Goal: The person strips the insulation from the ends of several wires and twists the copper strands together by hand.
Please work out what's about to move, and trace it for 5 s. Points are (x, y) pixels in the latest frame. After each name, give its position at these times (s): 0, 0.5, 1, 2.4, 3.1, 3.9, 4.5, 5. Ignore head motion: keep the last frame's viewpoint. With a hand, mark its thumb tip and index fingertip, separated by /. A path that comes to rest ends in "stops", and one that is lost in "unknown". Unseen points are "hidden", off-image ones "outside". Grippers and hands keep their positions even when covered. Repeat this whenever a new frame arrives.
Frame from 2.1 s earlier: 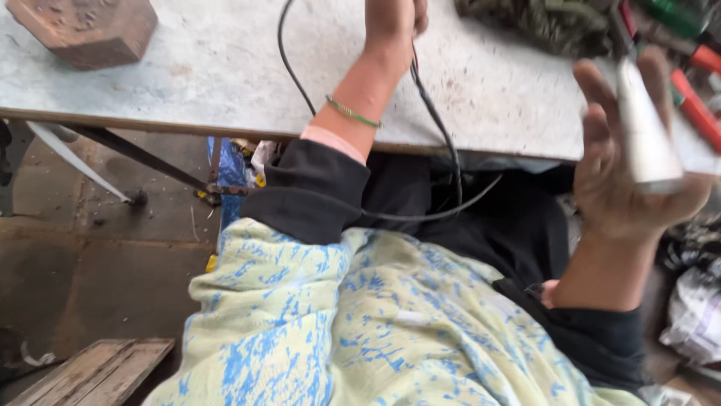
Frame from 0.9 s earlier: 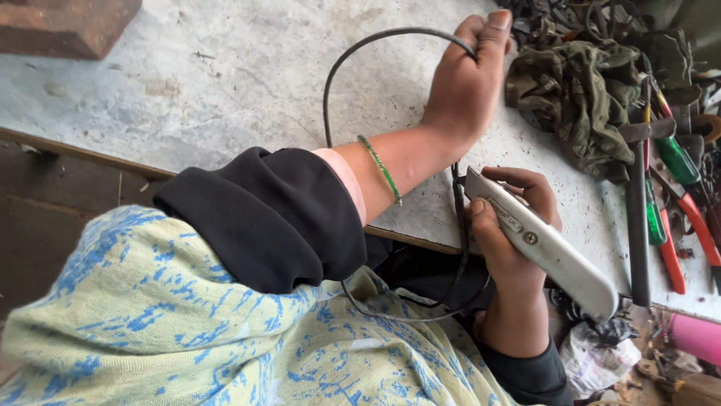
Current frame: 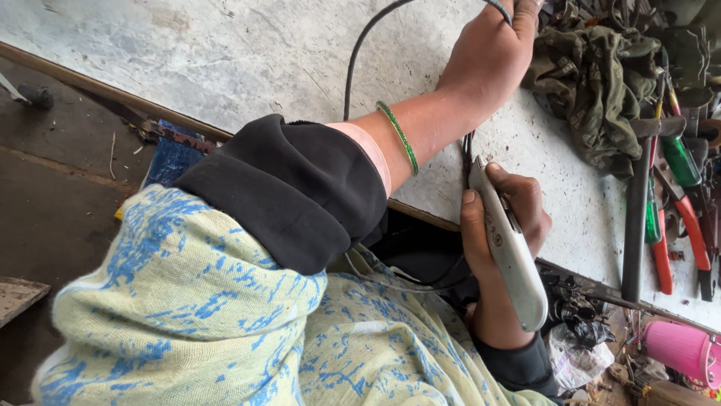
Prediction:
silver utility knife: (509, 246) (514, 272) (549, 272) (571, 207) (561, 255) (570, 175) (549, 231) (548, 258)
black cable with coloured inner wires: (467, 152) (470, 156) (479, 161) (486, 151) (486, 153) (484, 147) (489, 151) (496, 160)
left hand: outside/(534, 14) outside/(520, 52) outside/(539, 10) (539, 96)/(528, 95) (534, 85)/(535, 76) (533, 75)/(521, 70) (516, 77)/(523, 69) (515, 83)/(525, 72)
right hand: (475, 194)/(495, 175) (481, 214)/(500, 197) (502, 216)/(522, 200) (508, 163)/(522, 141) (499, 194)/(515, 176) (502, 140)/(513, 124) (504, 184)/(523, 163) (509, 203)/(532, 188)

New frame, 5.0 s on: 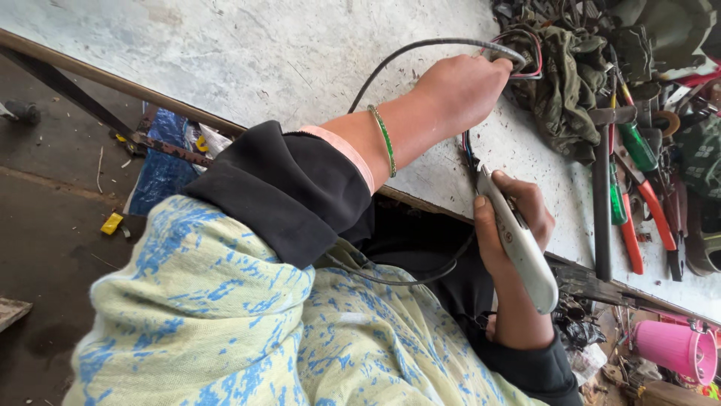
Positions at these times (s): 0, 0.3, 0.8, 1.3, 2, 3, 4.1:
silver utility knife: (518, 242) (531, 269) (536, 277) (447, 334) (445, 379) (424, 322) (388, 379)
black cable with coloured inner wires: (470, 156) (461, 140) (491, 142) (525, 151) (578, 233) (445, 149) (428, 134)
left hand: (483, 85)/(492, 74) (469, 56)/(478, 47) (534, 78)/(524, 80) (589, 97)/(573, 96) (718, 181)/(665, 149) (497, 107)/(474, 94) (494, 59)/(486, 65)
right hand: (482, 194)/(501, 180) (491, 219)/(504, 205) (506, 241)/(543, 204) (408, 294)/(436, 270) (420, 359)/(434, 341) (395, 306)/(421, 277) (350, 349)/(372, 327)

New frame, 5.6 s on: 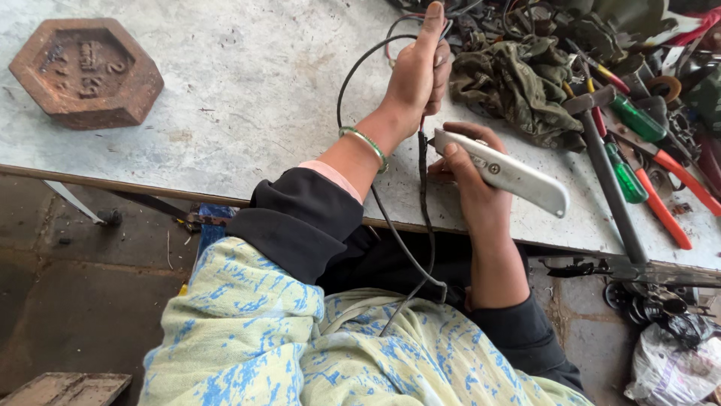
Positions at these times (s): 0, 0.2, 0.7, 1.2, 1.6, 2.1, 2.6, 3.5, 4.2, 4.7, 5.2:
silver utility knife: (502, 171) (504, 170) (489, 172) (483, 184) (479, 193) (478, 200) (481, 203) (596, 245) (467, 141) (446, 148) (447, 185)
black cable with coloured inner wires: (422, 144) (421, 144) (421, 150) (425, 148) (424, 145) (425, 146) (433, 148) hidden (403, 128) stops
left hand: (433, 10)/(428, 66) (436, 10)/(428, 66) (437, 16)/(433, 75) (440, 16)/(443, 69) (442, 19)/(446, 64) (443, 19)/(451, 59) (455, 27)/(451, 65) unknown
right hand: (450, 146)/(449, 126) (449, 145)/(448, 127) (431, 150)/(432, 139) (429, 159)/(433, 144) (428, 164)/(436, 148) (428, 173)/(434, 155) (429, 175)/(437, 157) (527, 214)/(523, 196) (406, 128)/(405, 118) (392, 135)/(399, 124) (406, 162)/(416, 152)

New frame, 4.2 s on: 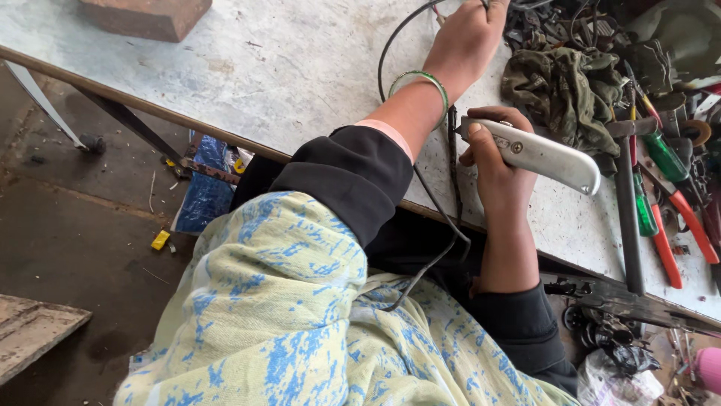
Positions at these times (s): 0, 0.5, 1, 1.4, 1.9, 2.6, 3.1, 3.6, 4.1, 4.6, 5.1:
silver utility knife: (532, 153) (513, 157) (593, 243) outside outside outside stops
black cable with coloured inner wires: (452, 124) (449, 126) (456, 124) (448, 104) (516, 120) (564, 51) (573, 60) (602, 38) (596, 45) (625, 23) (583, 35)
left hand: outside/(489, 38) outside/(499, 4) outside/(503, 16) outside/(490, 2) (564, 41)/(559, 44) (588, 23)/(576, 30) (594, 18)/(584, 23) (599, 19)/(602, 16) (621, 9)/(628, 5) outside outside
right hand: (474, 125)/(475, 114) (456, 129)/(466, 119) (470, 160)/(481, 152) (519, 205)/(523, 192) (676, 115)/(692, 72) (551, 53)/(559, 33) (568, 56)/(563, 59) (615, 44)/(597, 51) (606, 50)/(590, 59) (633, 50)/(617, 50) (580, 68)/(562, 61)

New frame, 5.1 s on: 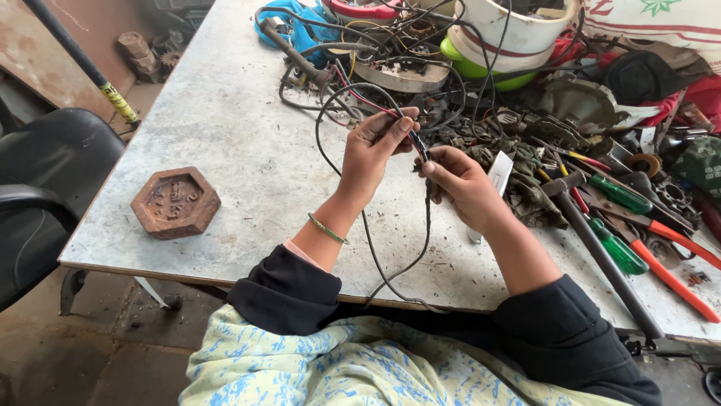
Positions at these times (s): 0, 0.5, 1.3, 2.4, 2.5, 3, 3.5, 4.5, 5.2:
black cable with coloured inner wires: (419, 147) (435, 158) (433, 160) (422, 172) (421, 168) (427, 165) (439, 167) (432, 160) (430, 159)
left hand: (405, 124)/(414, 113) (423, 148)/(430, 138) (420, 139)/(422, 134) (402, 130)/(406, 131) (401, 128)/(405, 129) (424, 145)/(422, 154) (432, 162)/(430, 157) (424, 169)/(433, 149) (426, 156)/(430, 139)
right hand: (434, 163)/(425, 160) (449, 156)/(443, 154) (457, 146)/(443, 153) (435, 165)/(429, 161) (433, 163)/(424, 169) (436, 162)/(426, 171) (449, 156)/(437, 165) (447, 155)/(435, 165) (445, 156)/(439, 154)

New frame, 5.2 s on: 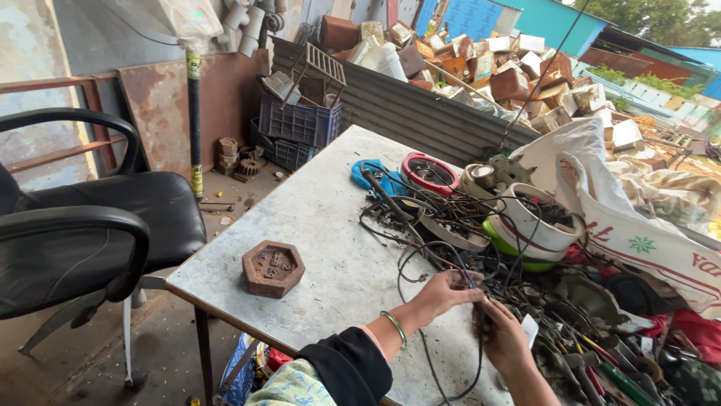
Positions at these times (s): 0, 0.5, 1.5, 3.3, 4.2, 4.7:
black cable with coloured inner wires: (475, 298) (487, 297) (491, 304) (488, 302) (446, 320) (432, 297)
left hand: (477, 293)/(481, 281) (484, 293)/(489, 290) (474, 275)/(481, 276) (478, 278)/(482, 269) (440, 243)/(450, 280) (409, 229)/(412, 258)
right hand: (487, 301)/(481, 298) (496, 296)/(486, 295) (432, 340)/(426, 324) outside (456, 343)/(456, 334) outside

